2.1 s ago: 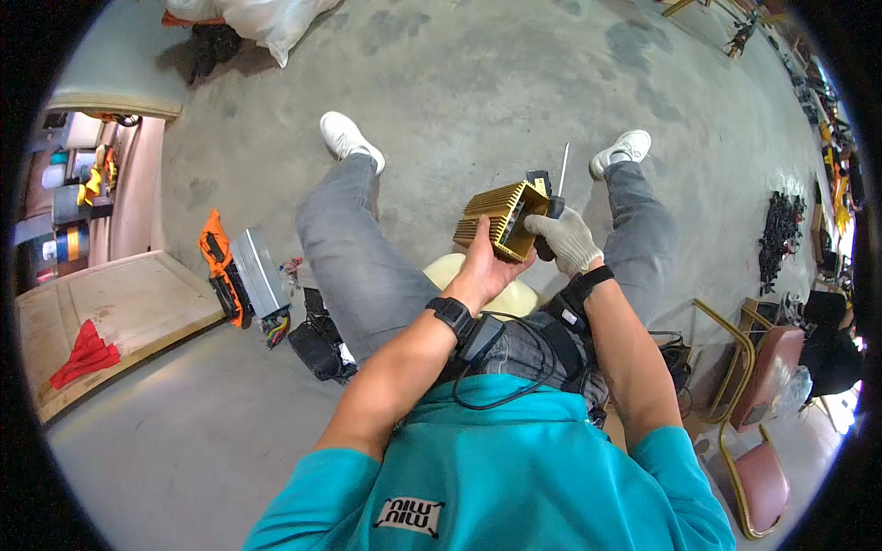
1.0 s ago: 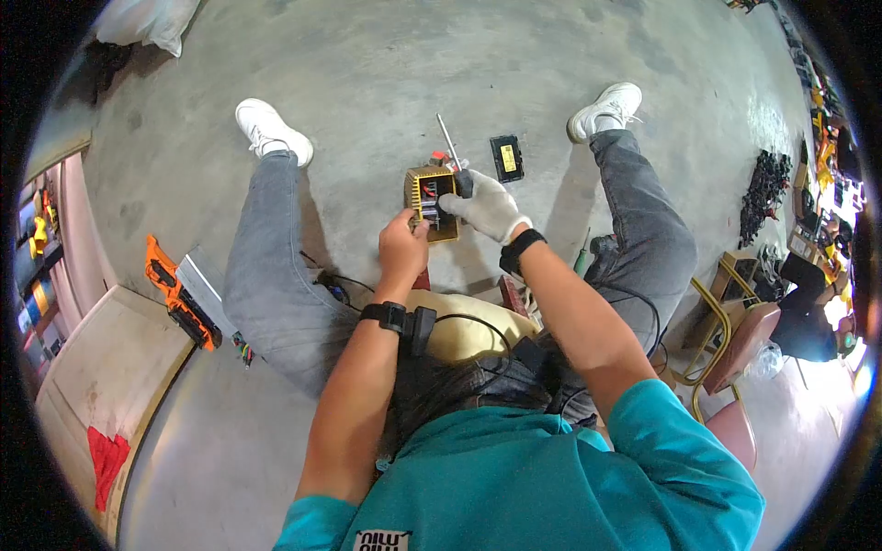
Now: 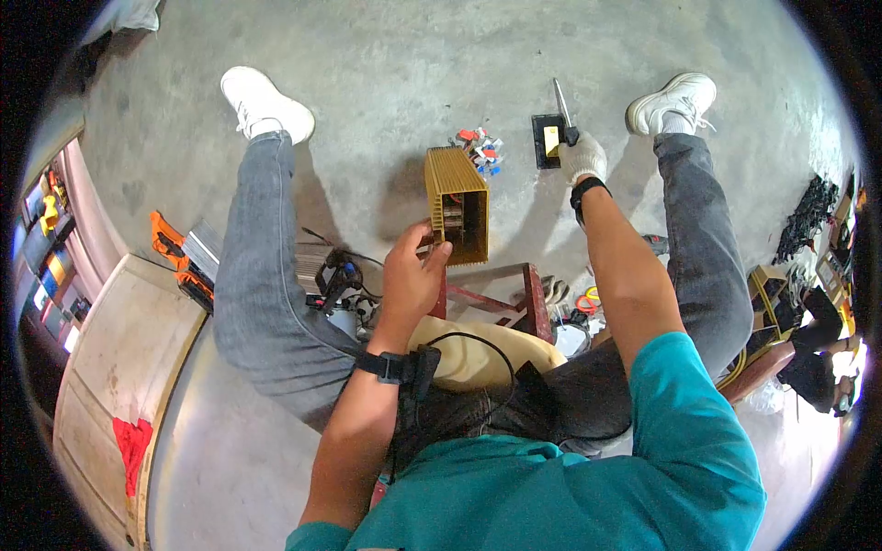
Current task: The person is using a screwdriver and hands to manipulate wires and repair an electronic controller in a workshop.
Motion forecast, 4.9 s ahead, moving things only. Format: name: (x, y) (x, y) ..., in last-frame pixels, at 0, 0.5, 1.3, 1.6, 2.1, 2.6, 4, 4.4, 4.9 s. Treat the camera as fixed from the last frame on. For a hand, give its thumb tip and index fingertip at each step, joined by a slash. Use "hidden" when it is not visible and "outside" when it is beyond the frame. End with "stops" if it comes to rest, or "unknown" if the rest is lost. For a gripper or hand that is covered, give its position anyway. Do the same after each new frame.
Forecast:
black end cover with yellow label: (550, 141) (558, 173) (543, 191) (544, 169) (537, 149) (530, 193) (497, 234) (483, 239) (482, 226)
screwdriver with black and red handle: (569, 127) (597, 166) (587, 184) (574, 156) (563, 139) (569, 178) (535, 222) (520, 226) (515, 218)
left hand: (444, 241)/(432, 221) (442, 233)/(429, 218) (435, 225)/(422, 208) (438, 230)/(425, 216) (441, 235)/(427, 216) (443, 225)/(429, 208) (472, 240)/(462, 223) (457, 234)/(447, 213) (456, 230)/(443, 212)
right hand: (561, 140)/(568, 137) (565, 181)/(567, 177) (552, 189)/(556, 193) (544, 165)/(554, 170) (537, 153)/(545, 156) (536, 204)/(543, 203) (502, 243)/(507, 229) (491, 249)/(499, 235) (488, 245)/(500, 226)

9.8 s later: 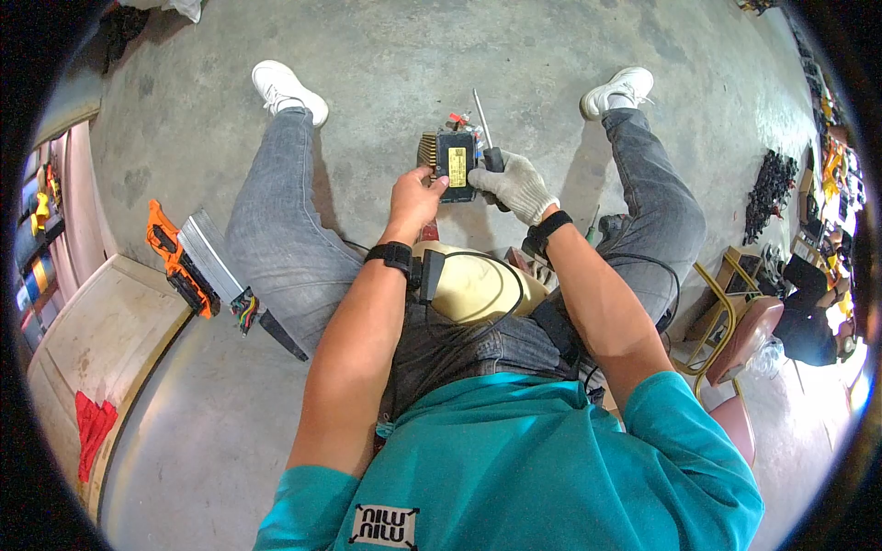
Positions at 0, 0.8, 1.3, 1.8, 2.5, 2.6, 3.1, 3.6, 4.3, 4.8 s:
gold finned controller housing: (430, 154) (431, 153) (428, 147) (436, 141) (440, 139) (439, 139) (428, 136) (429, 144) stops
screwdriver with black and red handle: (491, 150) (498, 148) (557, 108) (565, 86) (565, 80) (565, 80) (549, 107) (523, 183) (510, 181) (510, 180)
left hand: (443, 177)/(431, 169) (447, 179)/(429, 172) (439, 176)/(427, 144) (440, 174)/(440, 163) (438, 178)/(441, 165) (436, 177)/(440, 164) (441, 166)/(441, 159) (439, 167)/(443, 151) (441, 168)/(443, 159) (443, 170)/(442, 162)
right hand: (470, 172)/(475, 174) (475, 168)/(481, 171) (542, 121)/(544, 130) (554, 94)/(561, 89) (549, 84)/(561, 83) (549, 84)/(559, 84) (564, 122)/(563, 115) (547, 193)/(546, 177) (532, 186)/(531, 175) (532, 186)/(530, 175)

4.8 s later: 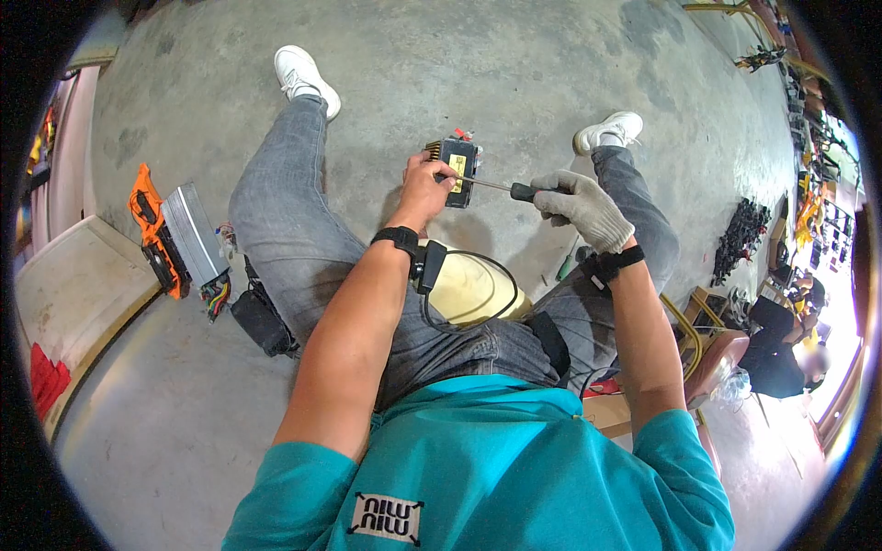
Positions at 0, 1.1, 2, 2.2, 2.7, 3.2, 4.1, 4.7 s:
screwdriver with black and red handle: (517, 190) (517, 190) (514, 180) (514, 179) (534, 165) (527, 147) (499, 142) (495, 141)
left hand: (448, 178)/(447, 171) (447, 179)/(446, 172) (447, 180)/(448, 172) (448, 180)/(448, 171) (450, 181)/(447, 174) (452, 177)/(424, 160) (457, 185)/(433, 160) (456, 185)/(434, 161)
right hand: (537, 197)/(533, 189) (537, 194)/(535, 188) (536, 184)/(543, 166) (535, 186)/(542, 165) (557, 175)/(563, 155) (550, 160)/(560, 137) (521, 152)/(529, 128) (518, 151)/(522, 126)

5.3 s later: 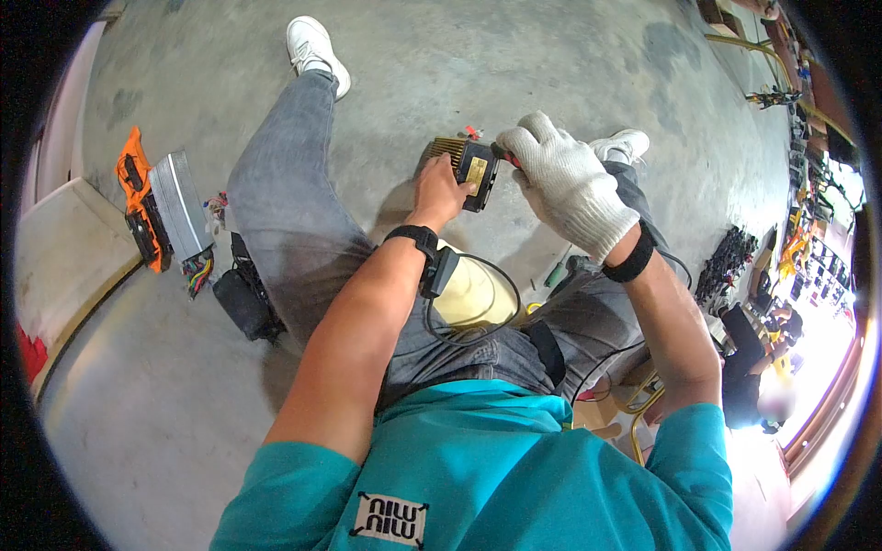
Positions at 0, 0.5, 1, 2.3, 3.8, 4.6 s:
screwdriver with black and red handle: (502, 150) (502, 145) (501, 144) (503, 145) (511, 145) (497, 114)
right hand: (522, 164)/(508, 136) (518, 160)/(527, 119) (515, 152)/(516, 112) (520, 156)/(528, 102) (533, 149)/(537, 124) (507, 113)/(514, 107)

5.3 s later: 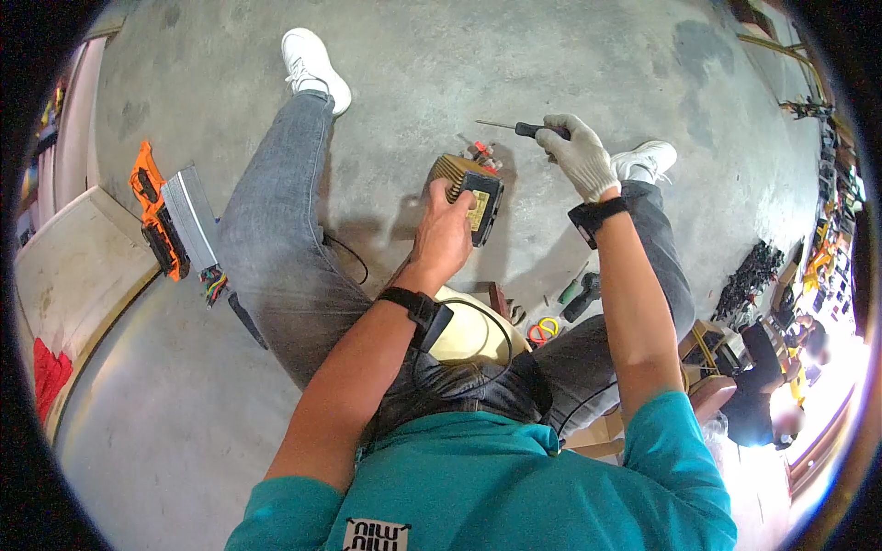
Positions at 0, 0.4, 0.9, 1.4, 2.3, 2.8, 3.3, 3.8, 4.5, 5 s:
screwdriver with black and red handle: (522, 128) (556, 223) (538, 246) (537, 245) stops
left hand: (462, 220)/(466, 198) (464, 216)/(467, 205) (468, 218)/(467, 201) (467, 216)/(466, 207) (460, 204)/(459, 203) stops
right hand: (539, 132)/(546, 122) (588, 235)/(590, 213) (568, 256)/(570, 236) stops

